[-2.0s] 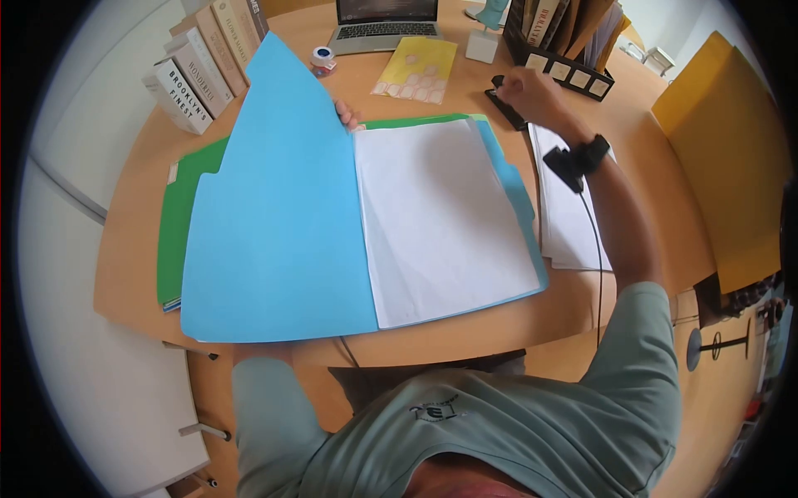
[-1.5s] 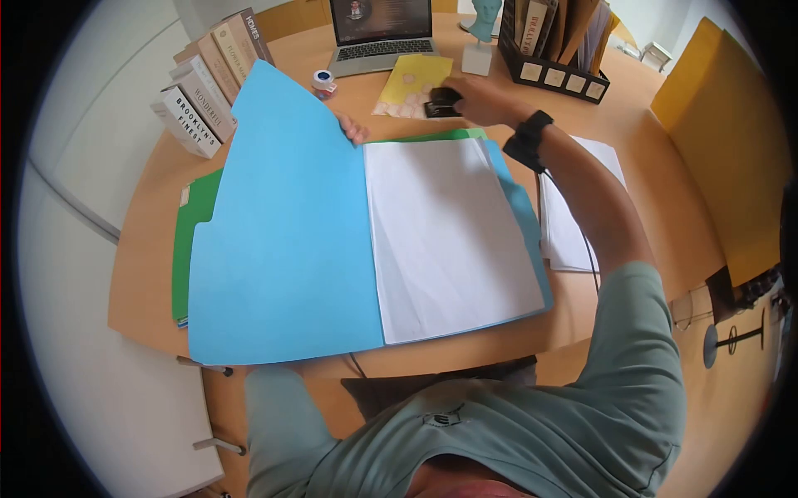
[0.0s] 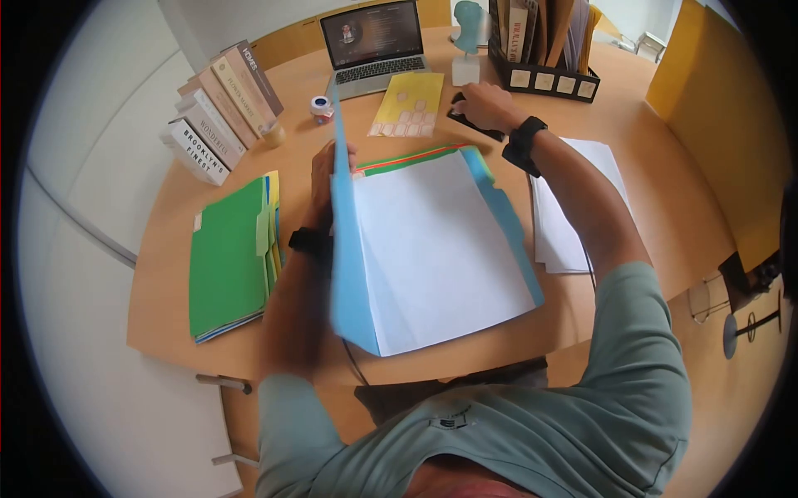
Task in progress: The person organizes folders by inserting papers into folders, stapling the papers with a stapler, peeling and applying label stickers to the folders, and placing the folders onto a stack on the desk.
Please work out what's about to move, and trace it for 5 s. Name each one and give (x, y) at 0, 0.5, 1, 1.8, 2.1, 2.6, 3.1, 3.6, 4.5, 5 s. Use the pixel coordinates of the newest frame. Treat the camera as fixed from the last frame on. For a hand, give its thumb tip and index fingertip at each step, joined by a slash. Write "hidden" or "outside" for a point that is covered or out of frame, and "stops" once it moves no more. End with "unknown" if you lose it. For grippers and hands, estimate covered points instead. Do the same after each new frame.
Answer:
blue folder: (374, 243) (440, 247) (440, 247) (437, 264) (434, 260) (425, 254) (433, 240) (237, 252) (241, 262) (241, 262)
green folder: (405, 163) (405, 163) (405, 163) (405, 163) (405, 163) (405, 163) (405, 163) (405, 163) (405, 163) (449, 252)
black stapler: (474, 117) (495, 124) stops
left hand: (339, 145)/(353, 154) (332, 145)/(354, 148) (328, 146)/(350, 150) (318, 147)/(346, 150) (320, 148)/(347, 149) (329, 144)/(342, 146) (391, 157)/(398, 155) (182, 236)/(189, 240) (304, 146)/(307, 146) (350, 141)/(371, 148)
right hand: (462, 108)/(466, 102) (447, 103)/(452, 102) (428, 131)/(432, 132) (356, 190)/(363, 168) (351, 174)/(360, 165) (354, 182)/(363, 164) (403, 89)/(403, 93) (527, 118)/(522, 125) (518, 152)/(504, 161) (493, 147)/(486, 163)

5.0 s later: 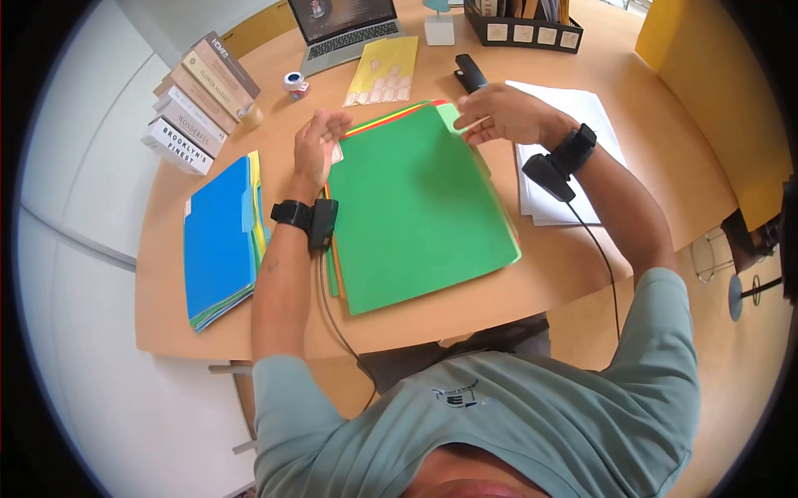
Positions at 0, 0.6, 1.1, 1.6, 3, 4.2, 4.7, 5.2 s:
green folder: (421, 209) (346, 218) (345, 218) (349, 219) (337, 223) stops
black stapler: (470, 73) (470, 73) (470, 73) (470, 73) (470, 73) (468, 80) (380, 99) (373, 115)
white paper sheet: (571, 152) (571, 152) (571, 155) (576, 128) (409, 203) (414, 208) stops
left hand: (318, 111)/(342, 115) (283, 105)/(318, 103) (293, 114)/(327, 114) (291, 119)/(324, 118) (291, 122)/(322, 123) (294, 106)/(324, 111) (288, 105)/(318, 111) (288, 99)/(315, 110)
right hand: (462, 97)/(458, 116) (499, 100)/(497, 82) (596, 129)/(613, 125) (618, 80)/(624, 86) (450, 129)/(467, 140) (455, 76)/(471, 70) (397, 92)/(378, 88) (393, 114)/(373, 108)

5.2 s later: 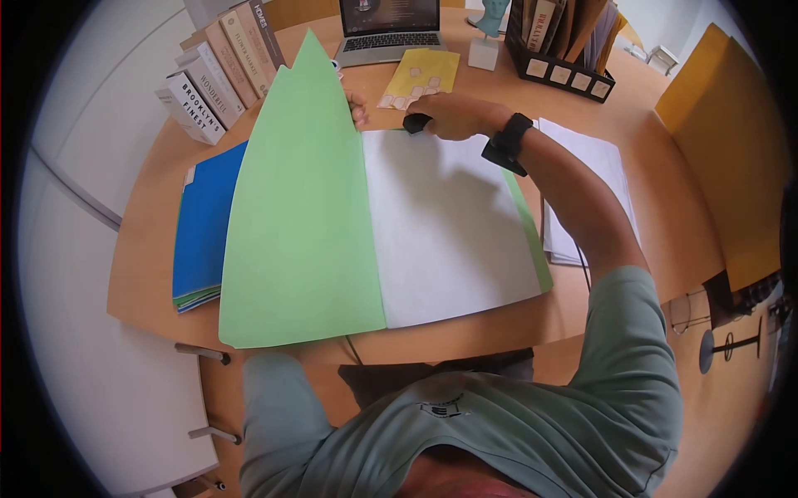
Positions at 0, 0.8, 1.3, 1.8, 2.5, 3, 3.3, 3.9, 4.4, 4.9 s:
green folder: (355, 222) (372, 217) (458, 215) (439, 223) (433, 218) (425, 235) (398, 211) (432, 214) (221, 209) (250, 221)
black stapler: (418, 122) (417, 120) (512, 107) (513, 98) stops
left hand: (333, 83)/(360, 103) (351, 95)/(369, 115) (367, 115)/(363, 118) (354, 143)/(339, 142) (349, 125)/(352, 129) (335, 126)/(342, 123) (357, 125)/(361, 136) (384, 131)/(387, 138) (165, 202)/(174, 206) (251, 132)/(257, 134)
right hand: (435, 126)/(415, 115) (433, 121)/(423, 114) (508, 83)/(508, 80) (436, 99)/(435, 101) (442, 106)/(435, 109) (356, 145)/(360, 127) (387, 84)/(379, 84) (455, 28)/(447, 45) (513, 113)/(496, 121) (513, 110)/(504, 119)

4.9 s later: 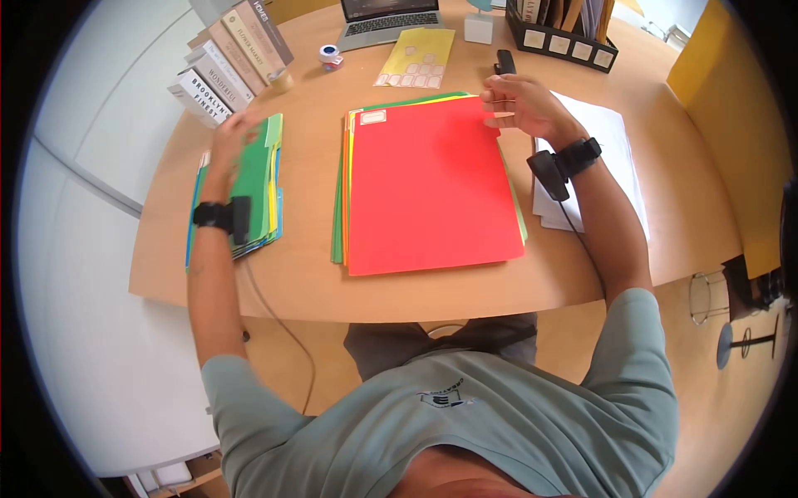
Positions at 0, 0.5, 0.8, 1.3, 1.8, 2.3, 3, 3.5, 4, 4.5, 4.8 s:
red folder: (428, 187) (433, 187) (432, 175) (366, 188) (364, 190) (370, 189) (360, 188) (359, 193) (355, 195) stops
white paper sheet: (592, 164) (592, 164) (592, 164) (592, 164) (588, 168) (607, 145) (442, 163) (439, 179) (430, 181) stops
left hand: (254, 116)/(260, 117) (369, 83)/(383, 90) (351, 82)/(373, 81) (315, 91)/(336, 93) (319, 95)/(342, 96) (321, 94)/(344, 93) (321, 89)/(343, 92) (325, 90)/(347, 93) (326, 87)/(348, 91) (317, 89)/(341, 93) (319, 89)/(341, 93)
right hand: (494, 77)/(487, 86) (499, 85)/(497, 99) (484, 41)/(464, 49) (529, 59)/(530, 46) (612, 142)/(631, 145) (647, 105)/(649, 109) (486, 95)/(491, 102) (481, 112)/(487, 119) (474, 115)/(481, 121) (476, 121)/(483, 122) (476, 123)/(483, 123)

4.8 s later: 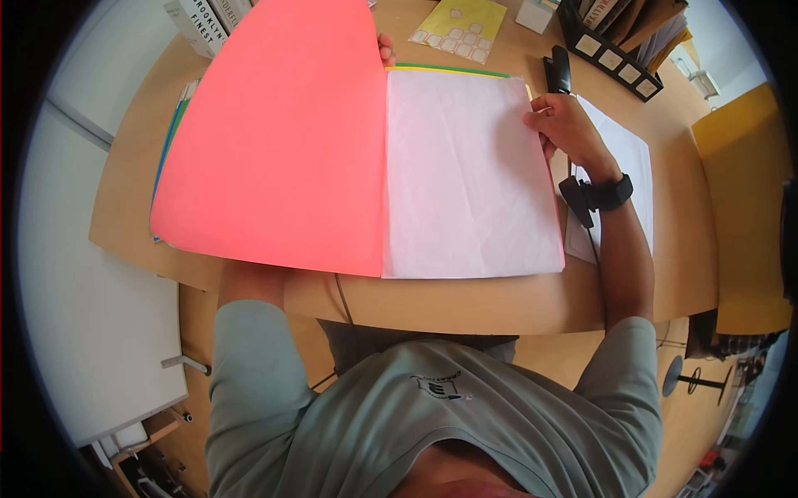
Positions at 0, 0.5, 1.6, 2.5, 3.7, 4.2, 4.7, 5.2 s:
red folder: (362, 168) (364, 160) (366, 151) (368, 161) (472, 168) (467, 181) stops
black stapler: (557, 71) (557, 71) (468, 51) (455, 73) (555, 66) stops
left hand: (353, 27)/(379, 39) (361, 27)/(387, 40) (369, 12)/(397, 27) (374, 17)/(402, 34) (379, 30)/(398, 55) (375, 31)/(394, 62) stops
right hand: (528, 118)/(532, 119) (533, 116)/(540, 126) (497, 57)/(473, 43) (473, 78)/(453, 67) (552, 27)/(555, 28) (462, 49)/(467, 48) (474, 54)/(468, 56) (420, 48)/(427, 45)

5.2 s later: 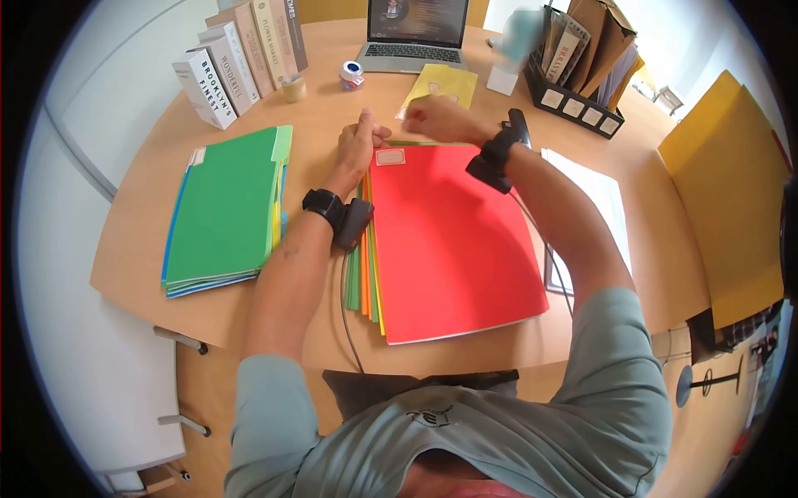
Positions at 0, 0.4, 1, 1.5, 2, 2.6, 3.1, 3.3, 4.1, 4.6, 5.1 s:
red folder: (455, 242) (457, 243) (465, 230) (469, 216) (299, 184) (220, 202) (285, 230) stops
yellow folder: (380, 305) (380, 305) (380, 305) (380, 305) (380, 305) (380, 305) (380, 305) (380, 305) (482, 228) (459, 231) (393, 223)
left hand: (365, 109)/(385, 135) (376, 104)/(387, 129) (394, 122)/(403, 105) (425, 139)/(429, 136) (229, 126)/(241, 127) (168, 187)/(171, 189) (308, 163)/(309, 151) (410, 310)/(427, 242) (409, 289)/(430, 236) (378, 101)/(391, 102) (374, 112)/(391, 114)
right hand: (406, 127)/(412, 123) (386, 155)/(398, 144) (410, 120)/(416, 117) (448, 98)/(452, 95) (531, 99)/(527, 81) (520, 158)/(512, 146) (520, 157)/(510, 148) (520, 159)/(511, 149) (511, 161)/(507, 172) (489, 92)/(457, 110) (600, 184)/(618, 184)

